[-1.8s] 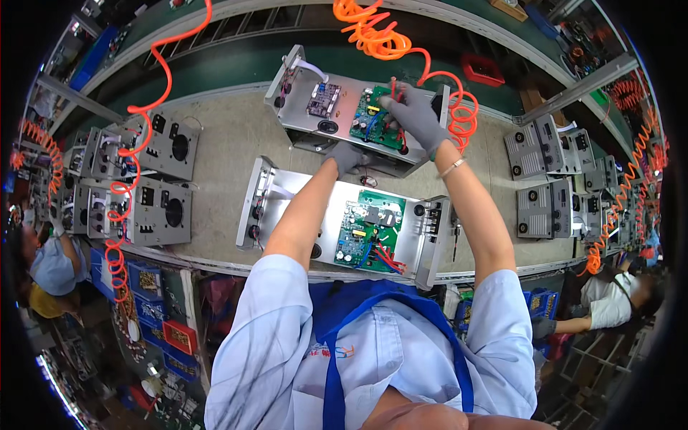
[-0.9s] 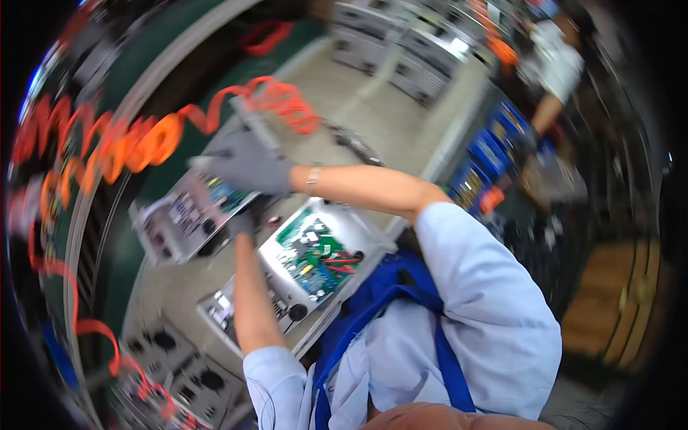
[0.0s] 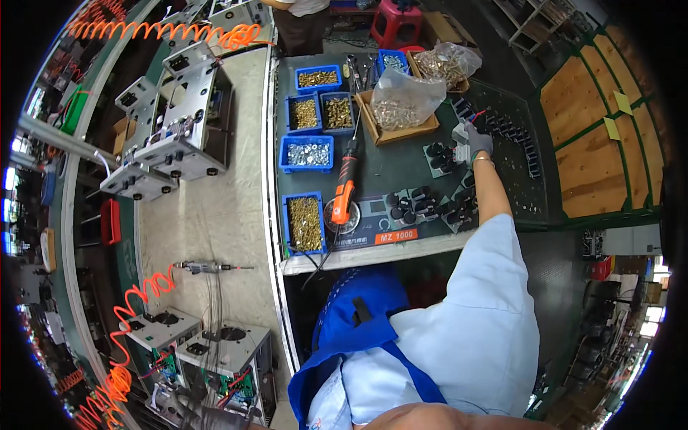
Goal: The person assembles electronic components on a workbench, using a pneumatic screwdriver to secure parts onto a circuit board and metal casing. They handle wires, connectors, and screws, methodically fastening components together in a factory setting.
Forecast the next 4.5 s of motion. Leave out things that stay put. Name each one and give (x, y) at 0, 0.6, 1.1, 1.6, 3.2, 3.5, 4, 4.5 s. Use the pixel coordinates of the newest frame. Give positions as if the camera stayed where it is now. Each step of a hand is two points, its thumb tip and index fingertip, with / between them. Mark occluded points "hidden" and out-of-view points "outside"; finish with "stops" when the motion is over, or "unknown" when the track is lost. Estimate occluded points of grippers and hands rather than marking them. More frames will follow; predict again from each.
white circuit breaker with red and blue leads: (462, 138) (458, 129) (455, 149) (322, 226) (229, 418) stops
white circuit breaker with red and blue leads: hidden hidden hidden hidden (155, 372) (139, 354) (132, 341) (130, 340)
left hand: (174, 388)/(166, 382) (198, 306)/(189, 296) (212, 294)/(208, 285) (353, 248)/(289, 206) (167, 384)/(141, 375) (152, 373)/(145, 362) (149, 361)/(148, 354) (148, 360)/(149, 361)
right hand: (465, 127)/(483, 135) (457, 161)/(449, 146) (455, 130)/(458, 129) (347, 170)/(343, 166) (136, 360)/(140, 355) (122, 343)/(126, 343) (118, 335)/(127, 332) (119, 337)/(125, 331)

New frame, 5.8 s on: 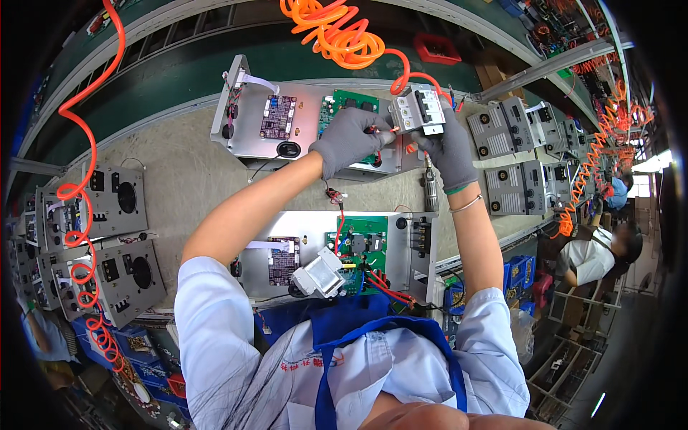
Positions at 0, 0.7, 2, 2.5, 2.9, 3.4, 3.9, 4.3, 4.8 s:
white circuit breaker with red and blue leads: (417, 111) (414, 113) (408, 135) (411, 132) stops
pneumatic screwdriver on an orange coiled hose: (430, 187) (430, 187) (430, 185) (546, 145) (535, 95) (510, 96) (518, 68) (446, 126) (446, 122)
left hand: (389, 139)/(387, 134) (391, 143)/(386, 117) (397, 162)/(392, 122) (395, 161)/(388, 122) (410, 158)/(412, 123) (409, 157)/(402, 128) (399, 154)/(396, 126) (402, 154)/(402, 116) (389, 127)/(385, 119)
right hand: (416, 133)/(432, 98) (412, 132)/(428, 98) (427, 190)/(438, 185) (550, 118)/(537, 96) (494, 81)/(507, 40) (459, 89)/(471, 61) (477, 75)/(474, 56) (428, 136)/(448, 124) (429, 134)/(447, 124)

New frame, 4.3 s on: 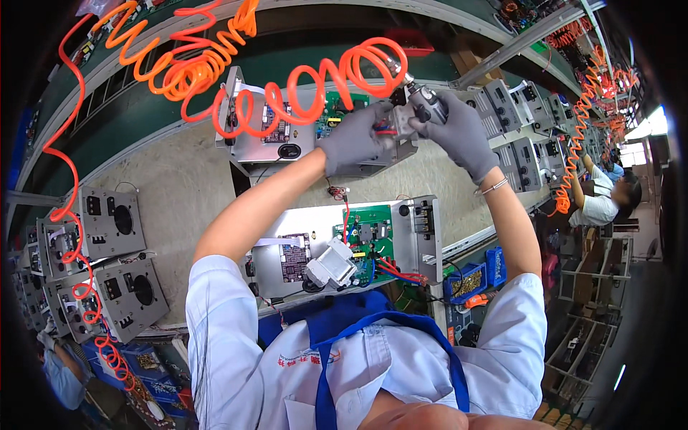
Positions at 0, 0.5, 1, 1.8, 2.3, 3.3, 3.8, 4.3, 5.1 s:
pneumatic screwdriver on an orange coiled hose: (432, 112) (432, 108) (434, 109) (432, 107) (429, 106) (468, 77) (459, 59) (437, 65) (436, 105)
left hand: (394, 143)/(389, 108) (379, 120)/(374, 113) (367, 112)/(364, 101) (378, 129)/(374, 131) (380, 128)/(374, 130) (399, 143)/(386, 115) (401, 145)/(392, 116) (406, 151)/(393, 121) (378, 114)/(380, 112)
right hand: (417, 122)/(434, 109) (418, 120)/(433, 110) (420, 120)/(434, 112) (418, 121)/(433, 108) (418, 122)/(431, 107) (450, 57)/(447, 61) (453, 22)/(448, 11) (426, 30)/(423, 20) (419, 116)/(434, 101)

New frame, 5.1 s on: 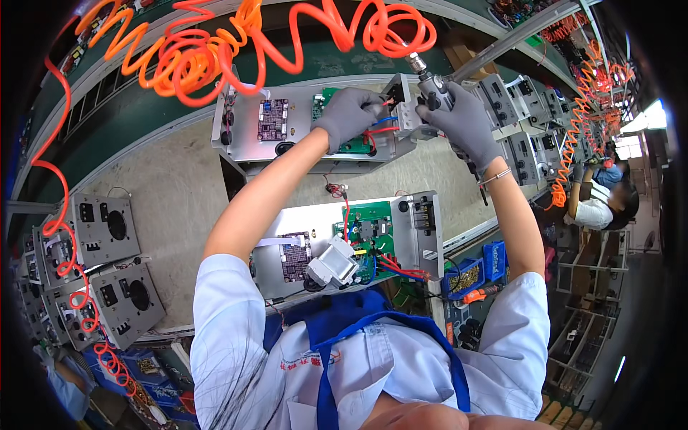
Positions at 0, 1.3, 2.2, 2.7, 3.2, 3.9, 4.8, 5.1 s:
pneumatic screwdriver on an orange coiled hose: (439, 99) (436, 98) (426, 96) (425, 95) (464, 63) (443, 42) (433, 48) (435, 39)
left hand: (379, 109)/(381, 107) (376, 117)/(383, 111) (375, 116)/(383, 113) (403, 130)/(389, 101) (406, 141)/(395, 113) (407, 142)/(398, 113) (408, 143)/(397, 118) (405, 129)/(386, 110)
right hand: (422, 111)/(436, 96) (425, 112)/(437, 100) (421, 113)/(433, 100) (420, 112)/(429, 97) (455, 35)/(446, 39) (445, 12)/(440, 10) (432, 10)/(434, 6) (431, 3)/outside

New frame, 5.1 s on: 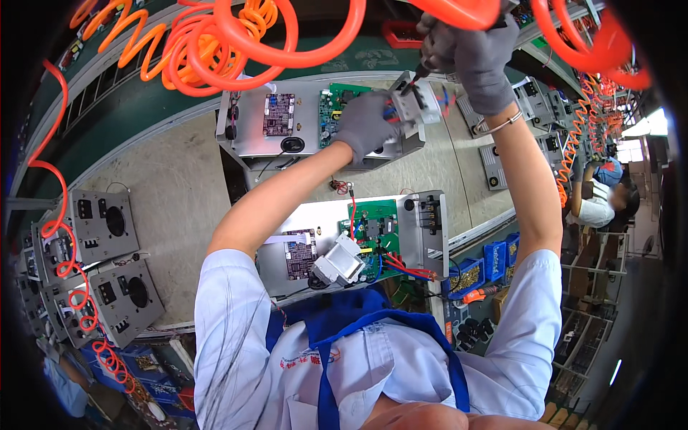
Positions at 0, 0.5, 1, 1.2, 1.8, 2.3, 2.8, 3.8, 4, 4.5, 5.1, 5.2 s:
white circuit breaker with red and blue leads: (340, 261) (340, 261) (335, 260) (332, 248) (420, 225) (419, 217) (420, 215) (389, 212) stops
white circuit breaker with red and blue leads: (415, 102) (361, 76) (341, 77) stops
pneumatic screwdriver on an orange coiled hose: (451, 38) (472, 138) (423, 203) (426, 214) stops
left hand: (411, 127)/(392, 107) (363, 96)/(350, 104) (344, 282)/(316, 234) (347, 261)/(306, 222) (380, 264)/(376, 263) (358, 280)/(360, 257) (358, 254)/(358, 246) (355, 254)/(354, 242) (352, 249)/(346, 238) (365, 258)/(363, 245) (368, 254)/(363, 241) (370, 252)/(364, 242)
right hand: (446, 0)/outside (459, 145)/(463, 144) (420, 209)/(430, 194) (446, 201)/(452, 163) (418, 245)/(418, 184) (432, 230)/(420, 174) (433, 227)/(422, 171) (391, 213)/(383, 179) (385, 219)/(378, 183) (386, 212)/(377, 180) (387, 218)/(379, 181) (384, 219)/(380, 179)

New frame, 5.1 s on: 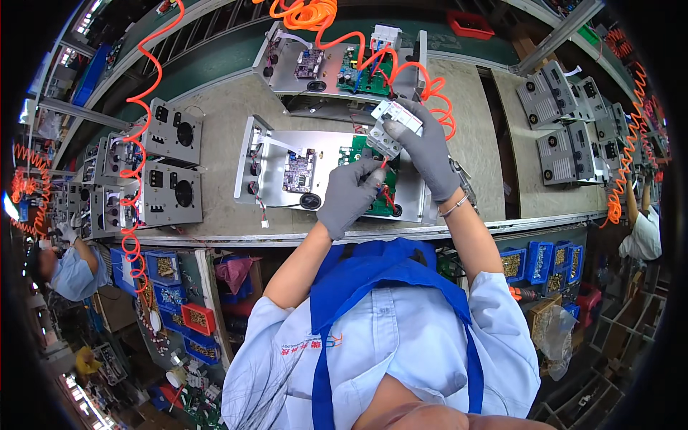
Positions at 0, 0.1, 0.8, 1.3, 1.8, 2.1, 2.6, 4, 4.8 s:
white circuit breaker with red and blue leads: (393, 128) (394, 128) (388, 128) (387, 143) (379, 150) (382, 149) (388, 147) (388, 150) (381, 158)
pneumatic screwdriver on an orange coiled hose: (464, 181) (464, 181) (464, 181) (464, 181) (453, 172) (494, 157) (452, 133) (408, 131) (402, 144)
left hand: (381, 175)/(381, 166) (383, 173)/(382, 167) (390, 166)/(367, 145) (386, 174)/(366, 147) (374, 179)/(359, 147) (373, 180)/(356, 147) (379, 176)/(362, 144) (388, 174)/(375, 152) (369, 195)/(373, 184)
right hand: (391, 126)/(396, 104) (389, 128)/(397, 104) (384, 131)/(395, 105) (461, 129)/(467, 117) (452, 178)/(461, 165) (489, 141)/(485, 138) (447, 131)/(442, 81) (398, 146)/(408, 127) (395, 161)/(403, 136)

